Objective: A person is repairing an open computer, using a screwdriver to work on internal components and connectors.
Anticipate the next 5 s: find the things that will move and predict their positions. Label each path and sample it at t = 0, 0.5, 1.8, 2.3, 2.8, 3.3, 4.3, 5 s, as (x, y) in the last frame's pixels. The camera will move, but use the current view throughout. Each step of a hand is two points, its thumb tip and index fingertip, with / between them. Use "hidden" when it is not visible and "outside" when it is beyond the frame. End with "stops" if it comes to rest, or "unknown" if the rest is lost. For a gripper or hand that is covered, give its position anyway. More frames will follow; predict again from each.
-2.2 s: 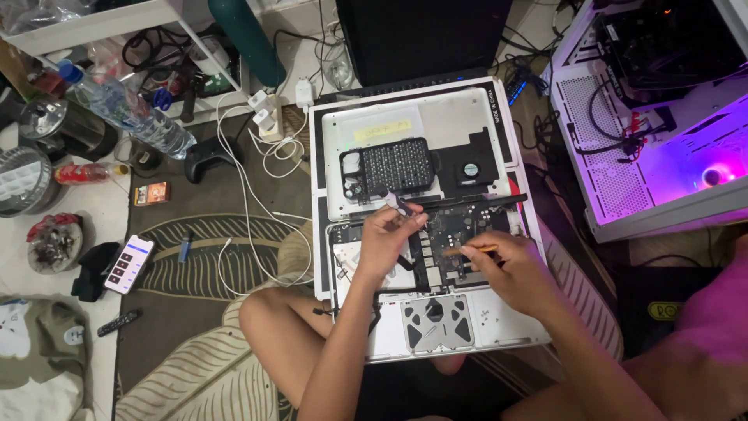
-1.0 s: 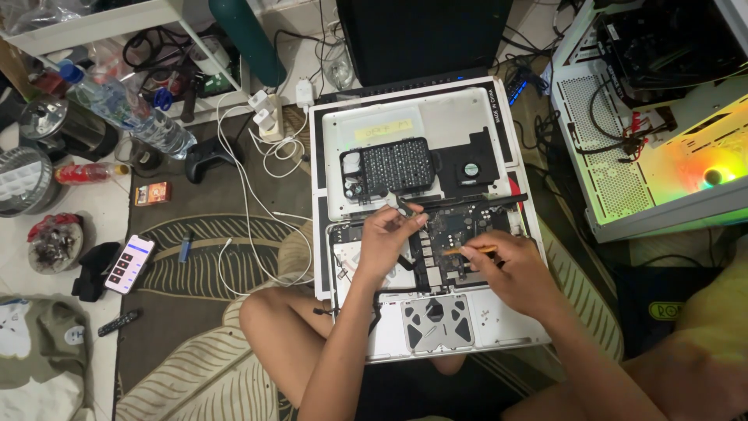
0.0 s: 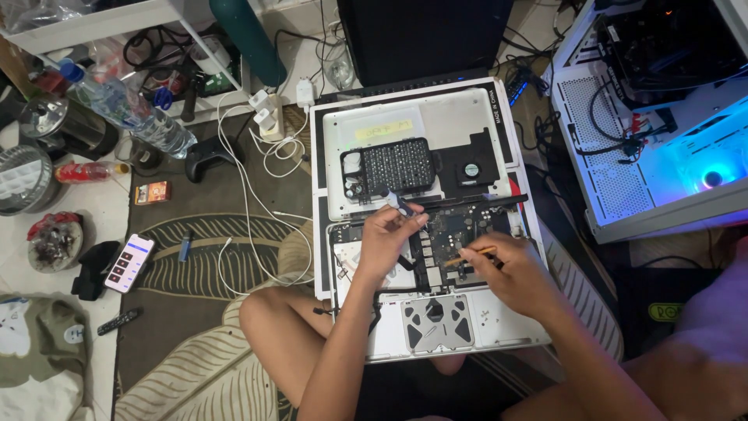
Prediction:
small orange-handled brush: (471, 255) (471, 257) (472, 230) (476, 223) (466, 239) (473, 237) (482, 232) (488, 229)
left hand: (427, 222)/(422, 214) (427, 220)/(423, 213) (420, 215)/(409, 229) (419, 218)/(404, 232) (419, 217)/(406, 229) (418, 215)/(411, 215) (417, 215)/(412, 208) (417, 215)/(412, 208)
right hand: (466, 253)/(464, 261) (466, 253)/(464, 259) (472, 235)/(466, 232) (482, 230)/(472, 224) (471, 247)/(460, 241) (476, 240)/(469, 237) (483, 234)/(477, 239) (487, 232)/(484, 236)

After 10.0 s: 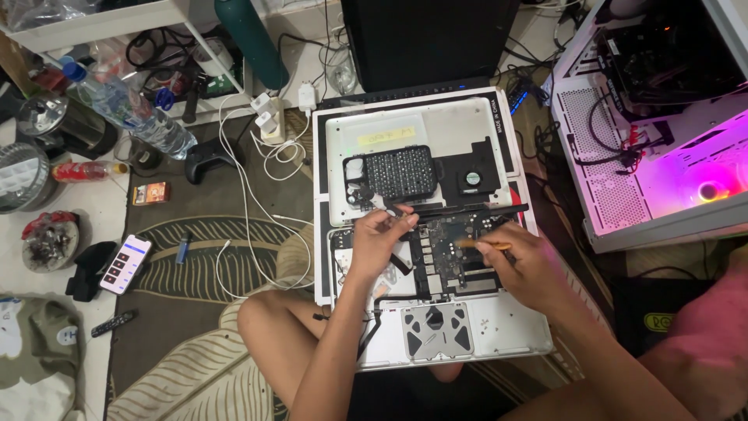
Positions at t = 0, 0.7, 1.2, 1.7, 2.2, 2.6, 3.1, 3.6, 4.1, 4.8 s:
small orange-handled brush: (484, 244) (477, 243) (470, 248) (470, 246) (470, 243) (479, 247) (475, 251) (467, 246) (473, 245) (474, 239)
left hand: (419, 221)/(413, 213) (418, 221)/(413, 213) (418, 220)/(413, 213) (419, 221)/(413, 212) (417, 221)/(412, 213) (421, 228)/(414, 222) (423, 230)/(411, 236) (425, 232)/(410, 242) (425, 230)/(403, 247) (426, 229)/(405, 245)
right hand: (482, 246)/(478, 251) (476, 250)/(472, 250) (472, 254)/(465, 252) (472, 256)/(463, 251) (471, 254)/(464, 250) (476, 247)/(472, 250) (475, 253)/(468, 251) (470, 256)/(461, 250) (474, 250)/(466, 248) (474, 247)/(467, 243)

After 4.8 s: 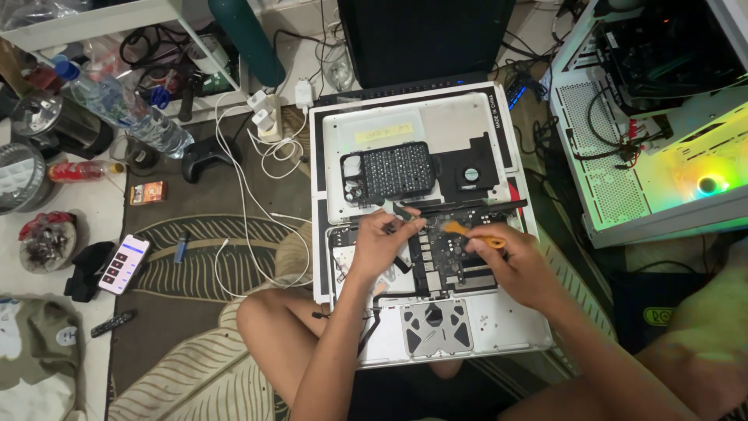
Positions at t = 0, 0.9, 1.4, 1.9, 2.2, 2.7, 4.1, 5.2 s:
small orange-handled brush: (473, 235) (480, 243) (480, 238) (476, 235) (469, 244) (468, 244) (485, 237) (489, 233)
right hand: (473, 243)/(465, 239) (477, 241)/(474, 249) (480, 238)/(477, 248) (481, 240)/(478, 251) (477, 243)/(471, 248) (470, 249)/(463, 249) (483, 236)/(478, 241) (485, 233)/(480, 238)

